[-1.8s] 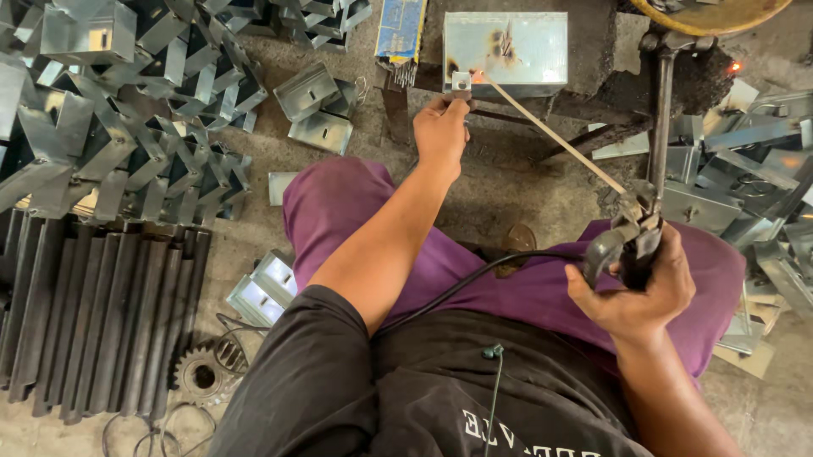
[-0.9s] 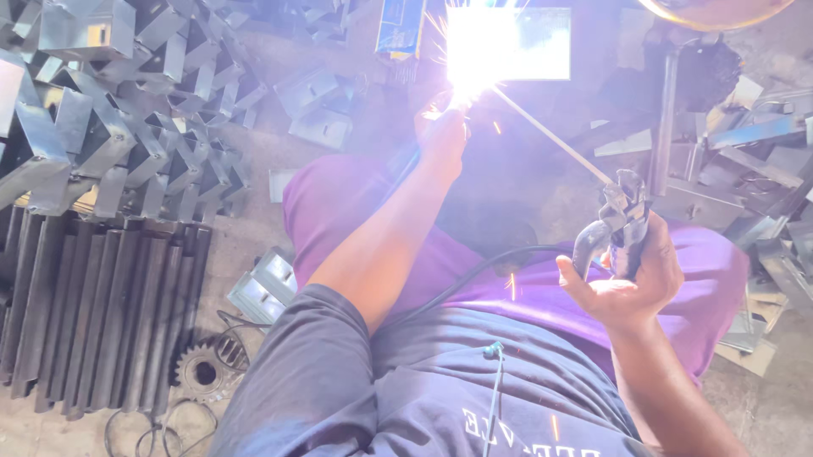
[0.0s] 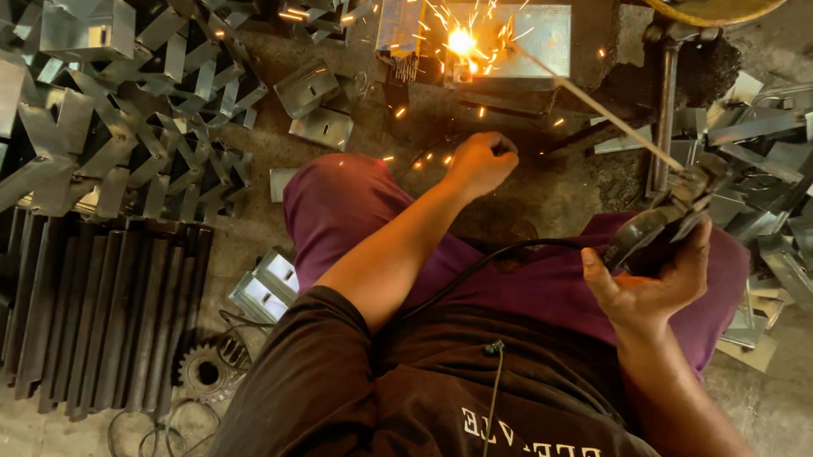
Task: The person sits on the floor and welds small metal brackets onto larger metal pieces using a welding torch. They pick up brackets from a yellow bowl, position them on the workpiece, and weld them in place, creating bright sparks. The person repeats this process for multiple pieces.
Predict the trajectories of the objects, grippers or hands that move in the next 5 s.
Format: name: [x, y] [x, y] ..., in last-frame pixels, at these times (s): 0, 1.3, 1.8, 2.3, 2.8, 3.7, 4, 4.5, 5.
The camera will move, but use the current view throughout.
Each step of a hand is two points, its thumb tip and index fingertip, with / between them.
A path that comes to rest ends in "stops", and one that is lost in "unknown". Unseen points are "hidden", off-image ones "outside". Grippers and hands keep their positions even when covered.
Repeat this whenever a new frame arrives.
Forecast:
black welding electrode holder with rod: [661, 226] [482, 241] [478, 234] [483, 231] [479, 242] [490, 238] [798, 204] [772, 197] [779, 190]
left hand: [511, 157]/[512, 153] [516, 177]/[527, 168] [515, 175]/[527, 164] [511, 177]/[528, 162] [507, 180]/[523, 164] [516, 174]/[522, 170] [513, 164]/[517, 165] [618, 124]/[614, 120] [571, 66]/[584, 38]
right hand: [590, 255]/[660, 223] [484, 281]/[500, 239] [483, 277]/[500, 229] [486, 272]/[500, 222] [484, 277]/[501, 234] [489, 280]/[519, 228] [723, 213]/[805, 172] outside/[768, 179] [812, 192]/[771, 180]

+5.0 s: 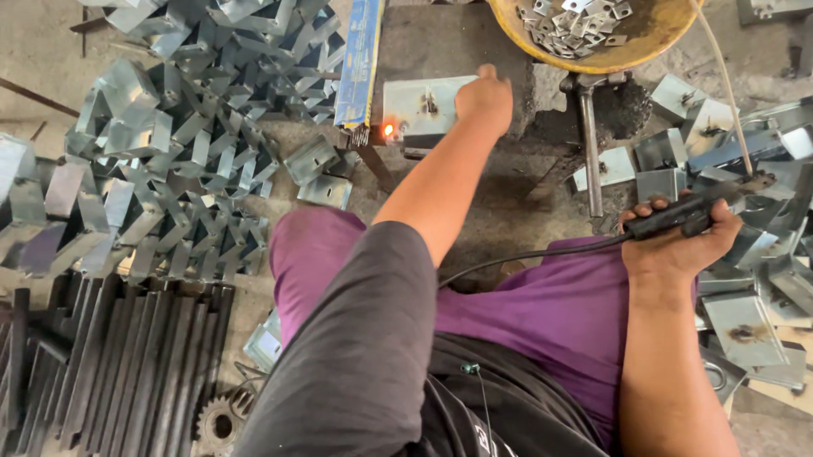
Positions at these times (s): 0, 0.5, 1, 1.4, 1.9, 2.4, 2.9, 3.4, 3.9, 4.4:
black welding electrode holder with rod: [692, 209] [651, 218] [589, 211] [589, 206] [557, 220] [557, 220] [591, 222] [587, 231] [545, 242] [528, 243]
galvanized metal box with weld mark: [432, 107] [433, 126] [418, 129] [430, 117] [428, 109] stops
small metal bracket with hole: hidden hidden hidden hidden hidden hidden [400, 173] [406, 151] [399, 140] [401, 146]
left hand: [495, 115]/[503, 90] [434, 185]/[418, 140] [409, 188]/[387, 108] [406, 167]/[399, 78] [386, 126]/[364, 87] [374, 179]/[379, 164] [396, 169]/[395, 166] [396, 149]/[398, 145] [393, 151]/[399, 153] [396, 153]/[393, 170]
right hand: [721, 209]/[683, 201] [667, 204]/[662, 198] [540, 226]/[611, 193] [539, 220]/[610, 184] [519, 227]/[573, 191] [523, 228]/[578, 192] [541, 226]/[609, 194] [537, 251]/[603, 207] [503, 265]/[564, 214] [491, 264]/[549, 213]

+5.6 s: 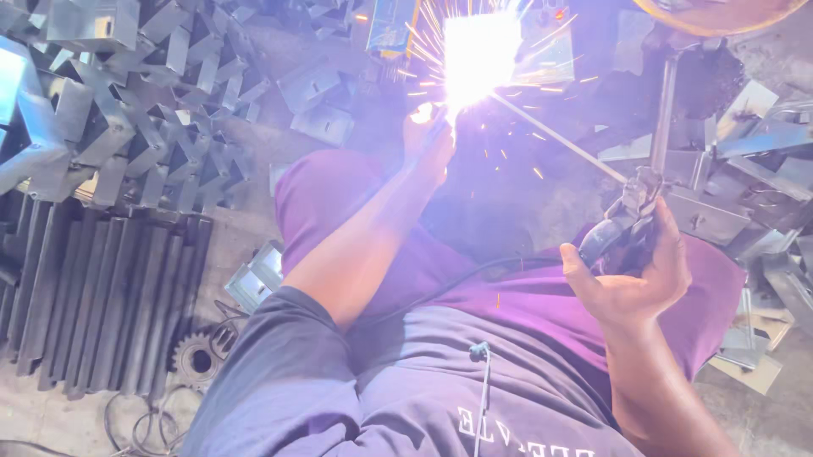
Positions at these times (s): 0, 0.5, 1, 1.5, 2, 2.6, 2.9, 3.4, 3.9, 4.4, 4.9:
black welding electrode holder with rod: [626, 226] [622, 226] [614, 231] [644, 230] [490, 264] [407, 242] [392, 238] [391, 240] [412, 237] [528, 208] [802, 290]
galvanized metal box with weld mark: [509, 49] [509, 49] [509, 49] [509, 49] [509, 49] [509, 49] [509, 49] [509, 49] [509, 49] [509, 49] [532, 45]
small metal bracket with hole: hidden hidden hidden [463, 92] [481, 84] stops
left hand: [454, 101]/[450, 112] [453, 103]/[452, 112] [453, 103]/[451, 114] [452, 99]/[452, 113] [487, 123]/[485, 124] [485, 203]/[488, 178] [483, 200]/[487, 174] [483, 200]/[489, 174] [491, 193]/[495, 172] [513, 186]/[513, 163] [541, 91]/[550, 91]
right hand: [567, 246]/[650, 198] [566, 246]/[657, 197] [561, 253]/[649, 209] [584, 245]/[677, 206] [471, 290]/[520, 231] [425, 262]/[442, 202] [416, 259]/[431, 202] [410, 261]/[427, 202] [421, 260]/[441, 198] [520, 231]/[577, 182] outside

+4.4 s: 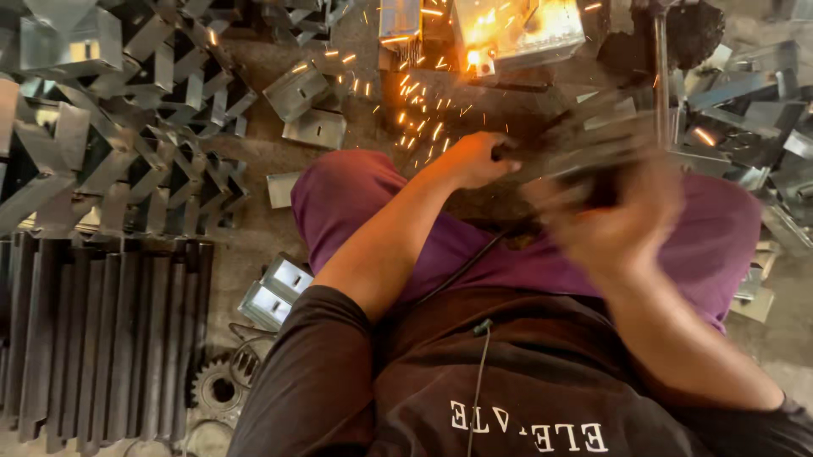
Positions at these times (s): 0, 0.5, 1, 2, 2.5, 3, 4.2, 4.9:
black welding electrode holder with rod: [587, 159] [808, 218] [768, 270] [759, 269] stops
galvanized metal box with weld mark: [518, 28] [522, 25] [558, 28] [786, 298] [786, 298] [786, 298] hidden hidden
galvanized metal box with weld mark: hidden hidden outside outside outside outside [497, 17] [497, 17]
left hand: [516, 166]/[512, 145] [529, 72]/[536, 71] [534, 37]/[531, 52] [639, 100]/[635, 83] [496, 156]/[503, 102] [508, 171]/[512, 136] [455, 80]/[438, 43] [455, 46]/[446, 34]
right hand: [559, 194]/[609, 137] outside/[810, 201] [731, 271]/[707, 282] [728, 334]/[718, 341] [706, 259]/[715, 257] [733, 257]/[747, 254] [563, 43]/[570, 36] outside

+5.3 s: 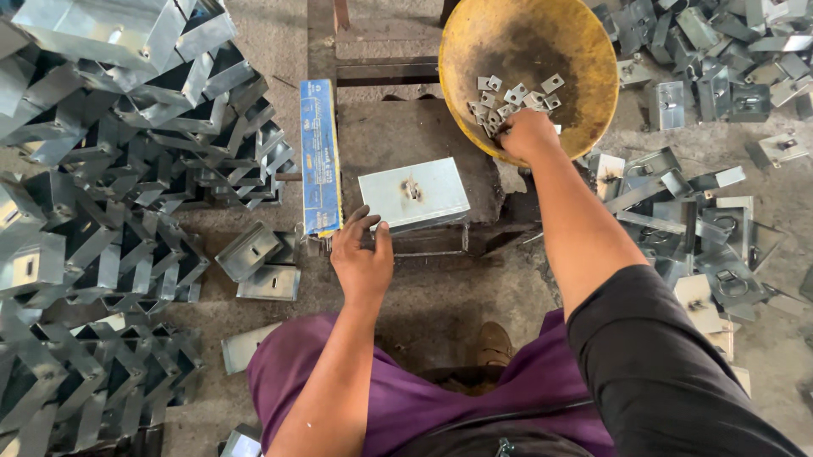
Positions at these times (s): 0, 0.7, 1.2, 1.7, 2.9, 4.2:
black welding electrode holder with rod: [709, 383] [709, 383] [709, 383] [709, 383] [616, 364] [523, 344]
small metal bracket with hole: hidden [388, 258] [358, 294] [341, 286] [348, 303] [340, 303]
left hand: [383, 226]/[376, 217] [380, 225]/[407, 216] [401, 229]/[411, 234] [390, 227]/[391, 225] [369, 227]/[375, 237] [364, 227]/[366, 242]
right hand: [505, 137]/[506, 124] [433, 212]/[430, 204] [413, 227]/[411, 210] [690, 300]/[740, 293] [558, 317]/[618, 281] [495, 328]/[527, 282]

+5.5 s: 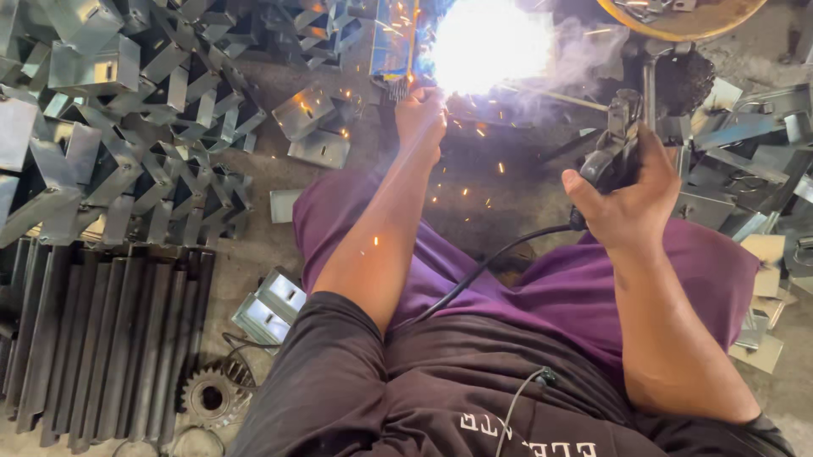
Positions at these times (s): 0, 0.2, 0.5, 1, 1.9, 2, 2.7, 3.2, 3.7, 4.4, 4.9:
black welding electrode holder with rod: [611, 152] [613, 155] [610, 152] [651, 136] [415, 180] [414, 178] [413, 170] [404, 171] [409, 169] [419, 171] [735, 116]
left hand: [442, 91]/[445, 97] [439, 91]/[446, 97] [434, 101]/[431, 97] [446, 87]/[441, 106] [510, 141]/[500, 142] [508, 139]/[498, 138] [509, 136]/[506, 135] [513, 131]/[514, 131] [501, 137]/[502, 134] [502, 142]/[505, 135] [520, 144]/[523, 153]
right hand: [571, 171]/[607, 141] [572, 170]/[603, 147] [571, 168]/[600, 142] [587, 147]/[657, 109] [407, 221]/[439, 143] [411, 220]/[440, 144] [405, 203]/[433, 133] [401, 211]/[425, 137] [408, 207]/[434, 137] [409, 205]/[438, 134] [759, 88]/[781, 66]

